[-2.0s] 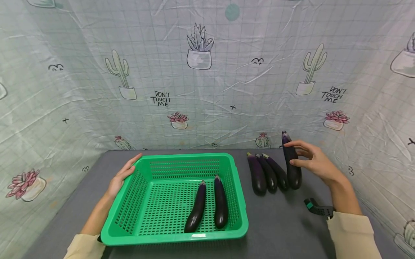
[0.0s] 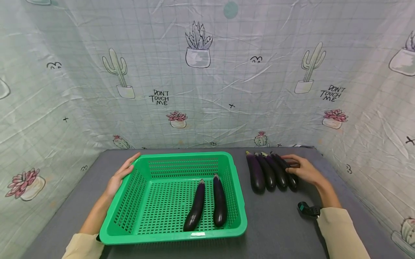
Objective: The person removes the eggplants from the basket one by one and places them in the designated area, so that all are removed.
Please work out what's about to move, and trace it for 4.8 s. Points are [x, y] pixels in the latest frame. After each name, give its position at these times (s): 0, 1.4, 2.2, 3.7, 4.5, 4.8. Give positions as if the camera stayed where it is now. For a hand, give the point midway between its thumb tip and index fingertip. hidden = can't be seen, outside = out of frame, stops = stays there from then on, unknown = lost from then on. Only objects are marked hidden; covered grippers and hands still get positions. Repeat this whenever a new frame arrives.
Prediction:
right hand: [282, 163] [285, 164] [272, 151] [197, 173] [185, 198] [183, 198]

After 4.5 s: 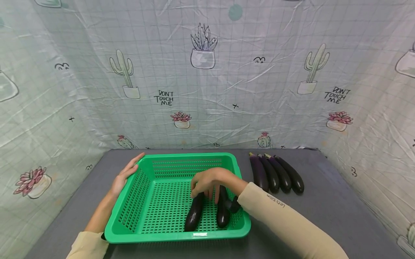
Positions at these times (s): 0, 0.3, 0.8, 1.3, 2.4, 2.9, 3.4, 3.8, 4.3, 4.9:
dark purple eggplant: [196, 207] [194, 207] [193, 205] [194, 205] [194, 197] [201, 189] [216, 185] [229, 179] [250, 172] [272, 164]
right hand: [189, 197] [186, 197] [183, 197] [182, 201] [182, 190] [189, 182] [205, 177] [221, 172] [245, 165] [269, 158]

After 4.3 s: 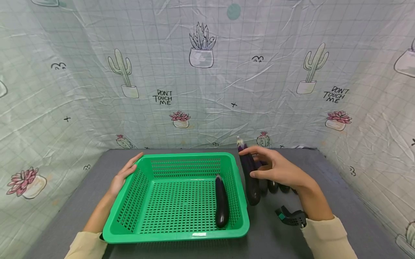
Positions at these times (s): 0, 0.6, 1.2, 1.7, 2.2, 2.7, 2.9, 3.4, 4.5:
dark purple eggplant: [249, 171] [271, 164] [288, 162] [297, 163] [306, 166] [304, 172] [303, 173] stops
right hand: [244, 164] [267, 157] [282, 155] [291, 154] [299, 156] [299, 163] [298, 165] stops

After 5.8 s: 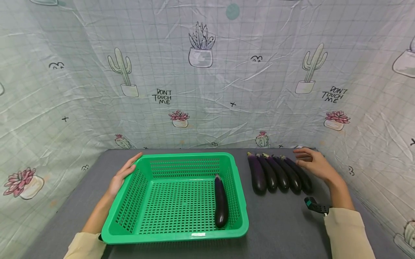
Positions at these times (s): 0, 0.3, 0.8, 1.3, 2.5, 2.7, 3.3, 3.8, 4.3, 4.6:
dark purple eggplant: [221, 201] [221, 201] [221, 201] [221, 201] [221, 201] [221, 201] [217, 205] [212, 200] [213, 195] [217, 189]
right hand: [294, 156] [286, 151] [273, 148] [249, 154] [206, 190] [205, 193] [204, 205] [201, 200] [201, 192] [206, 186]

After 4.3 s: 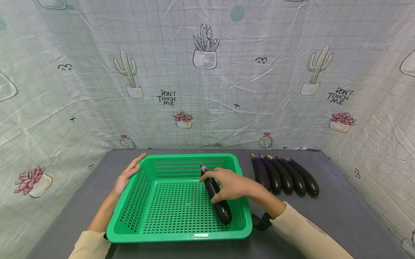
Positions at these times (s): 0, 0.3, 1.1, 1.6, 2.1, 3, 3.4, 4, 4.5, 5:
dark purple eggplant: [216, 195] [220, 189] [240, 179] [257, 171] [269, 167] [290, 161] [300, 159] [312, 162] [318, 164] [321, 167]
right hand: [204, 192] [209, 186] [230, 173] [250, 166] [262, 163] [285, 155] [295, 153] [306, 155] [312, 157] [315, 160]

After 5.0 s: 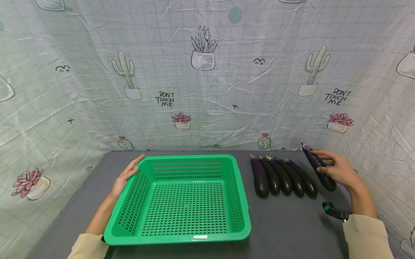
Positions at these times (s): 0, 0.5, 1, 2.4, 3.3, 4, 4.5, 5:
dark purple eggplant: [319, 168] [316, 173] [314, 176] [315, 177] [316, 177] [317, 178] stops
right hand: [313, 160] [311, 167] [310, 171] stops

